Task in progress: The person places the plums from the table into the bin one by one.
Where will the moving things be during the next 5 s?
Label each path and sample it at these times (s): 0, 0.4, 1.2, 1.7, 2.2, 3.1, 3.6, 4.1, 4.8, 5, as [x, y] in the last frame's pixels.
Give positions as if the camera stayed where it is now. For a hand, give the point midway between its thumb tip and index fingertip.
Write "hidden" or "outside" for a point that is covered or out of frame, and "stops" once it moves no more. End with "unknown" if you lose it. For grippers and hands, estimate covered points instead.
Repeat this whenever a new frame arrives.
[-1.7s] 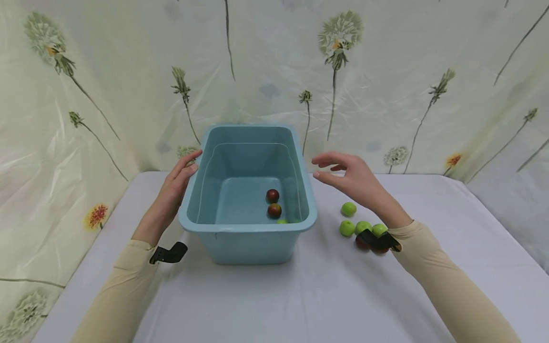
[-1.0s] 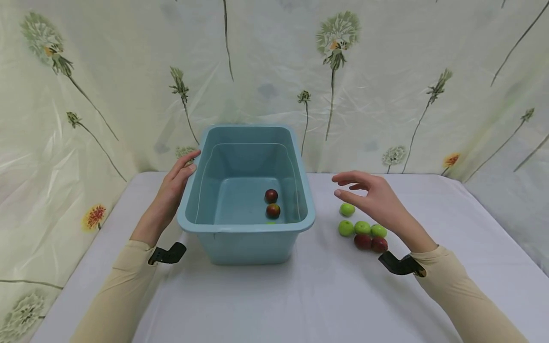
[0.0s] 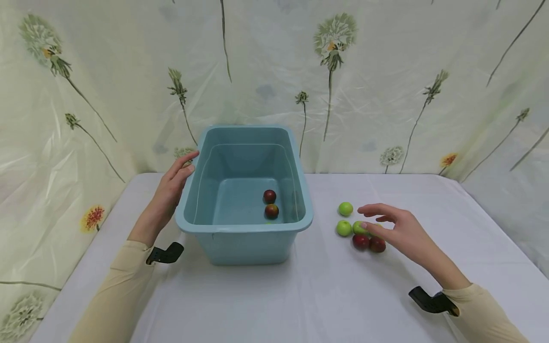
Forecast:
red plum: [377, 245] [377, 245] [376, 245] [376, 244] [373, 233] [354, 216] [341, 206] [333, 188] [317, 163] [309, 156]
right hand: [368, 216] [375, 224] [382, 240] [382, 238] [379, 231] [361, 214] [350, 205] [343, 186] [328, 164] [321, 157]

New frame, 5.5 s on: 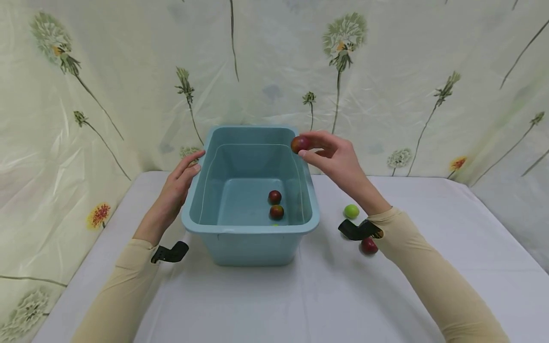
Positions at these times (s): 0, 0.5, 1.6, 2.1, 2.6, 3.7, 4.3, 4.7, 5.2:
red plum: [299, 145] [275, 147] [259, 175] [229, 211] stops
right hand: [310, 146] [287, 149] [270, 173] [282, 165] [305, 162] [346, 189] [366, 204] [378, 213] [385, 225]

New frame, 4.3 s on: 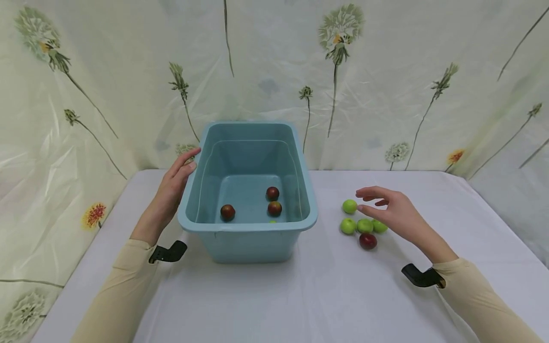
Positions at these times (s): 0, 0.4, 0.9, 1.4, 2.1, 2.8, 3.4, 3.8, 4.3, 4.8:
green plum: [379, 226] [379, 226] [379, 224] [380, 224] [373, 213] [351, 204] [334, 197] [327, 190] [327, 173] [316, 151]
right hand: [364, 200] [377, 208] [383, 220] [383, 222] [377, 210] [357, 202] [341, 196] [334, 189] [333, 172] [323, 151]

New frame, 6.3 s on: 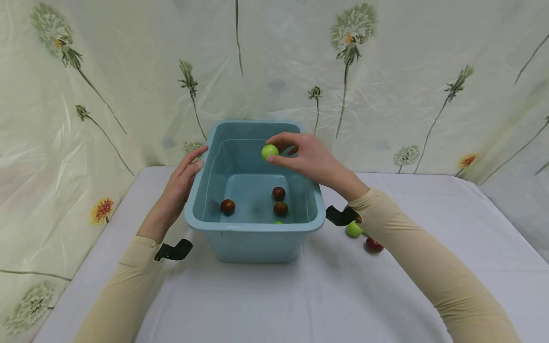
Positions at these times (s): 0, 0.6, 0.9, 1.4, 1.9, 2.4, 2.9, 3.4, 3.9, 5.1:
green plum: [269, 152] [266, 164] [259, 216] hidden hidden hidden hidden hidden hidden hidden
right hand: [278, 155] [275, 164] [277, 164] [285, 160] [299, 157] [324, 158] [346, 168] [356, 183] [363, 193] [365, 209]

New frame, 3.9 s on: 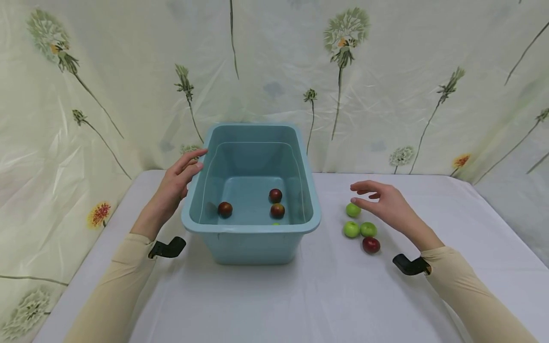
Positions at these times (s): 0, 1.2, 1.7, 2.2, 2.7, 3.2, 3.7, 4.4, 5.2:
green plum: [353, 210] [355, 210] [353, 208] [350, 200] [345, 190] [338, 187] [330, 178] [322, 159] [295, 147]
right hand: [358, 194] [361, 209] [360, 207] [356, 200] [351, 190] [344, 186] [338, 178] [329, 160] [306, 149]

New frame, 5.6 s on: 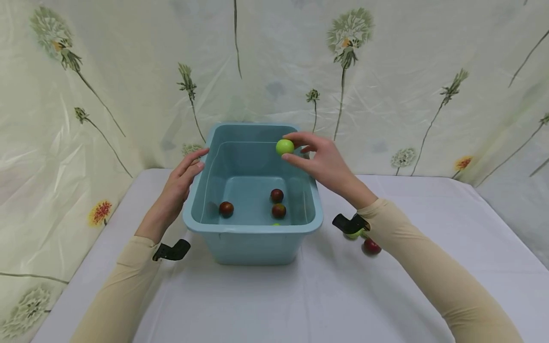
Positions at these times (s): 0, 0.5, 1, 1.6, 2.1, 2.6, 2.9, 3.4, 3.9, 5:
green plum: [285, 147] [271, 156] [265, 167] [266, 196] stops
right hand: [294, 150] [279, 159] [274, 170] [276, 165] [290, 162] [314, 159] [325, 164] [340, 179] [348, 199] [357, 228]

